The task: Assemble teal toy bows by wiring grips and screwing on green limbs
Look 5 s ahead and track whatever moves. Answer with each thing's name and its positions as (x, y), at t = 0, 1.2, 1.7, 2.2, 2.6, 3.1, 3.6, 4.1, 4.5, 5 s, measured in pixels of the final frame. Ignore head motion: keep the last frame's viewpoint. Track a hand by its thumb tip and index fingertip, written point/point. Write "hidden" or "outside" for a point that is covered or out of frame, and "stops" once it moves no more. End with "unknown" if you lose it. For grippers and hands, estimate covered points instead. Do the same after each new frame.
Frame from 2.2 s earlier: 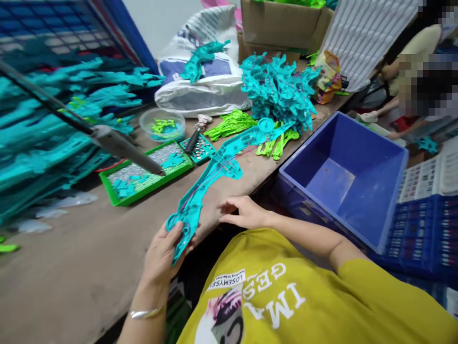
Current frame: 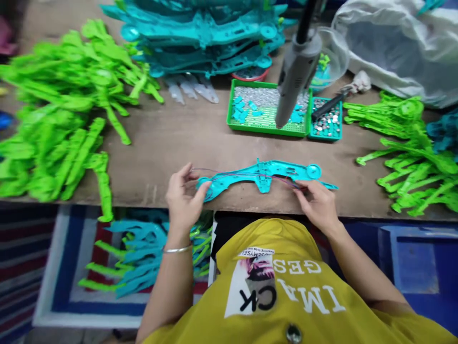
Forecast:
teal toy bow half with attached wires: (262, 175) (256, 169) (262, 166) (262, 165) (261, 167) (261, 170) (267, 169) (265, 170) stops
right hand: (297, 189)/(293, 185) (269, 209)/(263, 190) (346, 207)/(335, 205) (369, 231)/(350, 200) (344, 132)/(334, 127) (333, 134)/(330, 130) (298, 162)/(294, 162) (328, 134)/(320, 131) (295, 161)/(293, 158) (295, 162)/(288, 161)

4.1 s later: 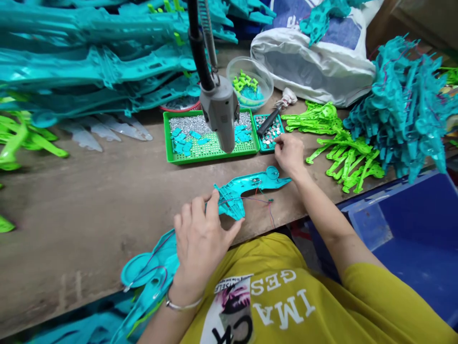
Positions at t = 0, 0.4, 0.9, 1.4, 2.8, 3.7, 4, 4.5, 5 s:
teal toy bow half with attached wires: (228, 200) (230, 199) (228, 201) (227, 201) (222, 196) (217, 195) stops
left hand: (236, 214)/(216, 192) (237, 214)/(216, 193) (236, 214)/(215, 193) (233, 215)/(213, 193) (228, 211)/(211, 189) (249, 205)/(250, 207) stops
right hand: (278, 146)/(271, 145) (256, 180)/(253, 178) (256, 182)/(250, 181) (268, 150)/(264, 148) (264, 194)/(254, 185) (256, 207)/(264, 193) (254, 206)/(264, 191) stops

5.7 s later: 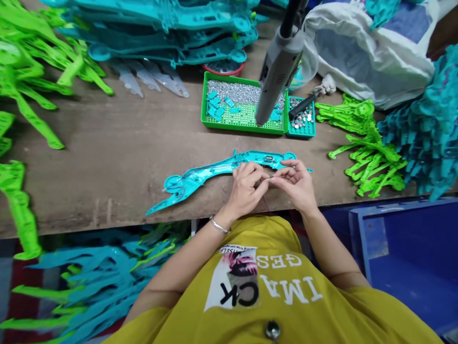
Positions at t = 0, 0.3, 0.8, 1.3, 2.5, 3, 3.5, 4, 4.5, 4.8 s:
teal toy bow half with attached wires: (239, 161) (239, 160) (238, 160) (239, 160) (246, 164) (248, 160) (249, 158) (246, 157) (228, 169) (238, 165)
left hand: (268, 179)/(268, 183) (265, 176)/(265, 181) (267, 177)/(266, 182) (266, 178)/(266, 182) (255, 180)/(254, 151) (254, 176)/(256, 151) (255, 174)/(258, 151) (253, 173)/(252, 147) (242, 165)/(234, 156) (243, 168)/(227, 155)
right hand: (269, 181)/(282, 166) (271, 183)/(280, 163) (269, 177)/(281, 163) (269, 178)/(279, 164) (277, 153)/(274, 156) (281, 151)/(277, 153) (278, 148)/(273, 149) (280, 154)/(276, 148) (297, 170)/(295, 163) (301, 161)/(299, 153)

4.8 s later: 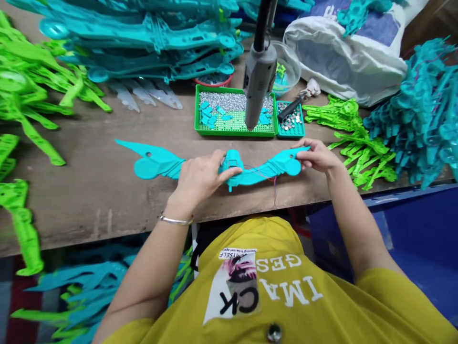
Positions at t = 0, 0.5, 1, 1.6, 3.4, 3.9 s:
teal toy bow half with attached wires: (232, 167) (234, 170) (235, 184) (237, 182) (232, 176) (236, 165)
left hand: (237, 170)/(221, 160) (238, 169)/(222, 148) (232, 192)/(233, 189) (246, 195)/(242, 172) (245, 173)/(232, 176) (249, 165)/(235, 169)
right hand: (291, 159)/(290, 152) (287, 154)/(290, 149) (293, 187)/(297, 186) (268, 174)/(266, 175) (271, 161)/(264, 161) (289, 167)/(283, 163)

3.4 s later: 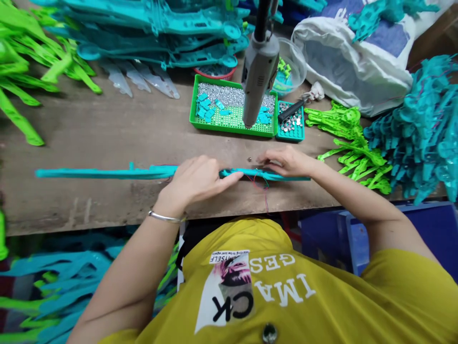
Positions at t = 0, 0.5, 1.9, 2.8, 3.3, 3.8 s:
teal toy bow half with attached wires: (225, 174) (230, 163) (304, 153) (294, 157) (286, 159) (279, 161)
left hand: (240, 173)/(225, 174) (244, 165)/(230, 168) (303, 148)/(297, 176) (287, 143)/(290, 166) (272, 161)/(273, 160) (262, 185)/(260, 169)
right hand: (267, 163)/(260, 162) (285, 171)/(280, 166) (308, 160)/(304, 141) (290, 185)/(294, 185) (282, 177)/(283, 170) (289, 167)/(277, 161)

